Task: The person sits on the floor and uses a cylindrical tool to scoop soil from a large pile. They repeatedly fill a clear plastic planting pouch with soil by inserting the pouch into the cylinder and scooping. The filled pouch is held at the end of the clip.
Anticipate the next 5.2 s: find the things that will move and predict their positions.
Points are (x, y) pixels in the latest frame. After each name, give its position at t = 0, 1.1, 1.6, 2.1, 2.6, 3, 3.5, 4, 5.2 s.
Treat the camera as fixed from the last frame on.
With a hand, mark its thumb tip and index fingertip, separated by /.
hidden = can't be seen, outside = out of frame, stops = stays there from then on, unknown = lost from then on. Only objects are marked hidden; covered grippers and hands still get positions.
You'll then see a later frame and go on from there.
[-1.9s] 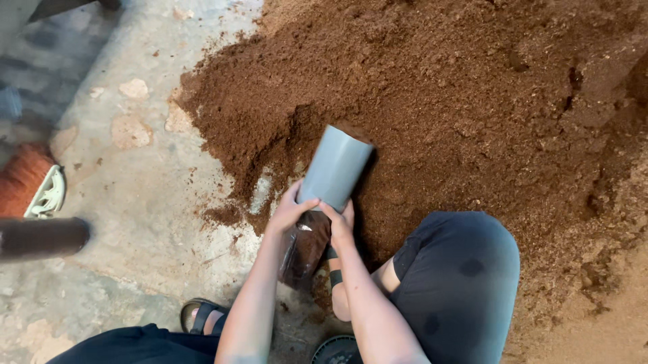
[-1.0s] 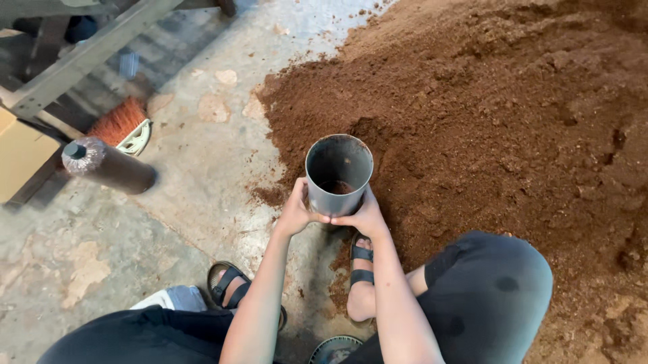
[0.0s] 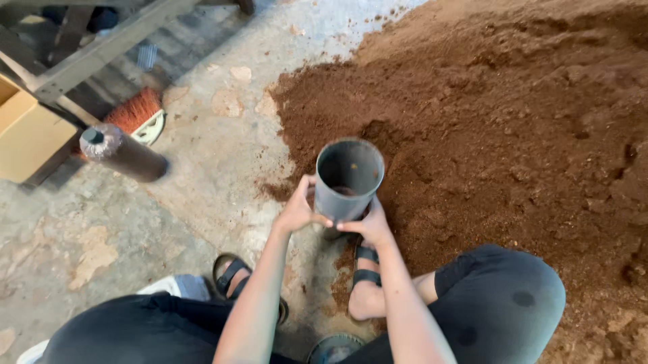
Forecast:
gray plastic pipe scoop: (347, 180) (349, 182) (346, 213) (350, 203) (363, 184) (364, 178) (356, 164) (340, 152) (340, 179)
clear plastic planting pouch: (333, 232) (326, 250) (326, 289) (319, 267) (330, 246) (333, 238) (332, 233) hidden hidden
left hand: (333, 226)/(322, 184) (331, 239)/(324, 190) (345, 234)/(334, 230) (344, 215)/(338, 218) (348, 200)/(342, 204) (349, 199)/(337, 199) (343, 204)/(337, 172) (340, 207)/(319, 141) (337, 230)/(323, 173)
right hand: (337, 229)/(355, 187) (330, 231)/(360, 196) (337, 228)/(353, 232) (341, 216)/(358, 231) (344, 190)/(366, 205) (350, 184)/(370, 195) (341, 201)/(362, 183) (339, 212)/(357, 152) (334, 230)/(352, 187)

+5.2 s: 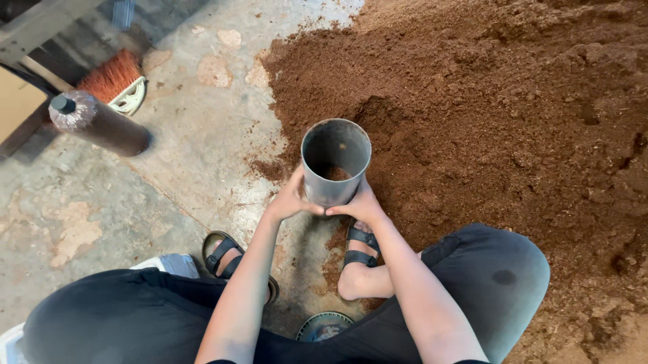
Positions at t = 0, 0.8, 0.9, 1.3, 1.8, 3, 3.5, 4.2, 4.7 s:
gray plastic pipe scoop: (335, 162) (327, 177) (324, 178) (314, 188) (325, 169) (340, 140) (325, 129) (324, 144) (324, 130)
clear plastic planting pouch: hidden (312, 259) (310, 261) (295, 265) (301, 237) (310, 206) hidden hidden hidden
left hand: (330, 215)/(317, 154) (324, 198)/(314, 195) (321, 194)/(309, 196) (308, 198)/(296, 207) (322, 181)/(309, 188) (333, 164)/(318, 151) (320, 179)/(307, 131) (315, 181)/(300, 128) (320, 177)/(304, 127)
right hand: (326, 215)/(347, 170) (317, 198)/(339, 198) (313, 196)/(332, 202) (305, 199)/(318, 212) (312, 178)/(328, 192) (319, 160)/(344, 158) (313, 168)/(341, 131) (313, 179)/(335, 149) (313, 175)/(341, 137)

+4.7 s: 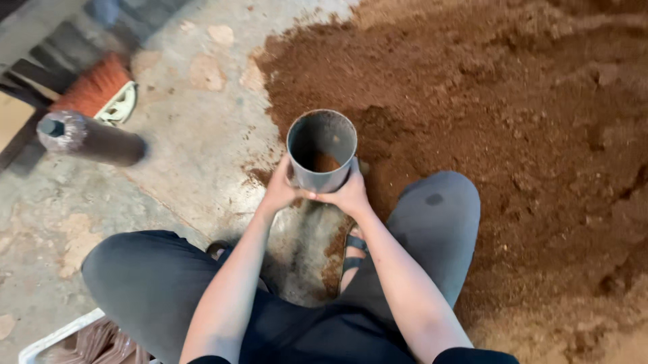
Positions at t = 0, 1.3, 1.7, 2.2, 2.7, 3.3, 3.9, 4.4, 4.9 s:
gray plastic pipe scoop: (322, 151) (340, 181) (352, 158) (359, 154) (348, 133) (318, 147) (323, 157) (330, 173) (336, 198)
clear plastic planting pouch: hidden (308, 249) (318, 223) (324, 220) (331, 205) hidden hidden (312, 226) (318, 262)
left hand: (319, 197)/(302, 146) (325, 198)/(317, 198) (339, 175)/(332, 175) (343, 176)/(335, 170) (340, 187)/(334, 148) (318, 195)/(298, 142) (317, 201)/(299, 146) (317, 224)/(308, 169) (321, 257)/(318, 202)
right hand: (312, 200)/(340, 157) (319, 194)/(342, 205) (331, 169)/(349, 182) (339, 171)/(352, 178) (331, 174)/(359, 149) (308, 196)/(329, 156) (316, 201)/(332, 168) (322, 221)/(345, 180) (325, 255)/(355, 213)

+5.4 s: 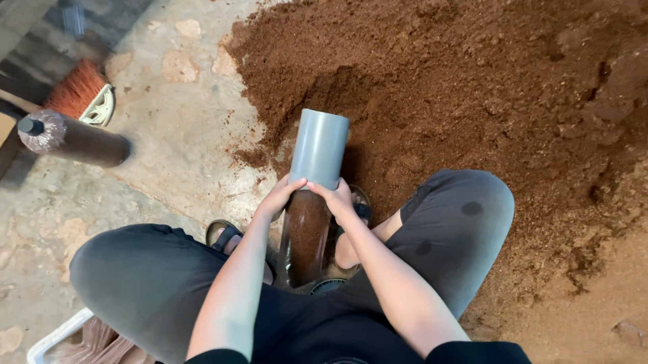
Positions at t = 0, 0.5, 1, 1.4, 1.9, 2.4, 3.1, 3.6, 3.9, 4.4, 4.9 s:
gray plastic pipe scoop: (319, 150) (325, 177) (336, 163) (347, 143) (340, 137) (320, 128) (315, 132) (312, 130) (326, 121) (327, 157) (341, 139)
clear plastic planting pouch: (307, 238) (296, 245) (303, 227) (314, 206) (309, 206) (311, 190) (309, 192) (308, 193) (303, 203) (305, 232) (317, 206)
left hand: (312, 179)/(305, 169) (318, 189)/(309, 196) (325, 175)/(317, 178) (339, 157)/(326, 159) (327, 163)/(319, 153) (310, 182)/(296, 138) (312, 181)/(298, 124) (305, 181)/(296, 134) (313, 162)/(304, 136) (326, 169)/(317, 172) (340, 150)/(328, 155)
right hand: (302, 181)/(327, 176) (301, 189)/(322, 206) (315, 175)/(333, 192) (329, 157)/(337, 169) (322, 166)/(336, 163) (310, 180)/(330, 148) (309, 181)/(328, 141) (304, 181)/(329, 142) (309, 163)/(336, 145) (321, 176)/(338, 186) (333, 155)/(344, 165)

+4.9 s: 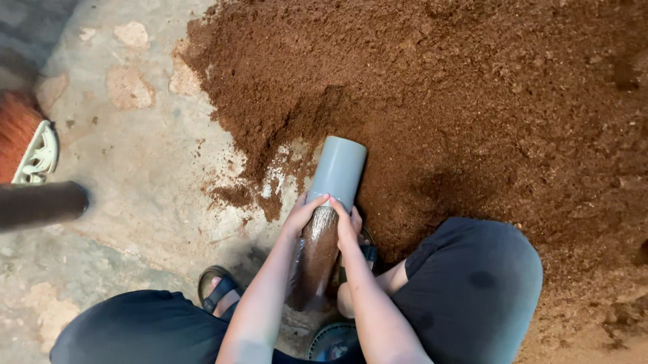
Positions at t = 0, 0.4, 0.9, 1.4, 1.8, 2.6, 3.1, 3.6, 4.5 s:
gray plastic pipe scoop: (336, 173) (340, 156) (331, 157) (319, 159) (300, 162) (304, 188) (304, 181) (314, 208) (300, 202)
clear plastic planting pouch: (314, 258) (318, 240) (312, 245) (308, 241) (310, 243) (314, 251) (313, 254) (312, 251) (311, 245)
left hand: (336, 194)/(322, 191) (339, 178)/(326, 179) (323, 188)/(311, 180) (323, 228)/(292, 166) (315, 229)/(283, 175) (319, 245)/(284, 187) (317, 243)/(287, 188) (323, 262)/(291, 196) (308, 244)/(286, 191)
right hand: (328, 195)/(341, 198) (328, 176)/(344, 180) (318, 191)/(337, 174) (313, 216)/(332, 175) (312, 219)/(326, 175) (369, 143)/(376, 125) (310, 249)/(325, 193) (307, 270)/(327, 205) (305, 262)/(329, 193)

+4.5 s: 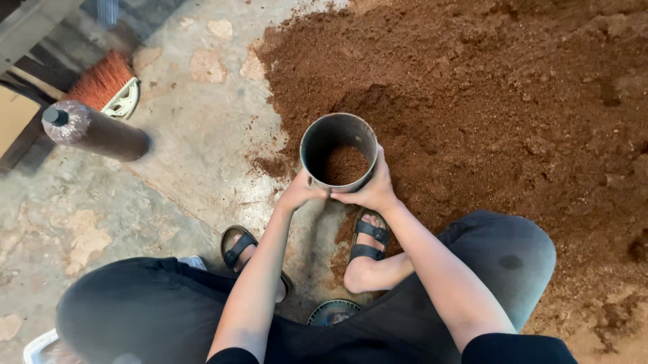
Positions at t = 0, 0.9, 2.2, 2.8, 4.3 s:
gray plastic pipe scoop: (338, 153) (379, 114) (338, 140) (411, 89) (372, 156)
clear plastic planting pouch: (339, 192) (342, 184) (335, 193) (336, 172) (316, 169)
left hand: (335, 196)/(324, 151) (318, 167)/(316, 176) (320, 179)/(318, 183) (312, 175)/(308, 182) (293, 170)/(295, 179)
right hand: (336, 197)/(366, 141) (373, 138)/(393, 109) (347, 179)/(352, 117) (401, 110)/(427, 89) (341, 159)/(345, 170)

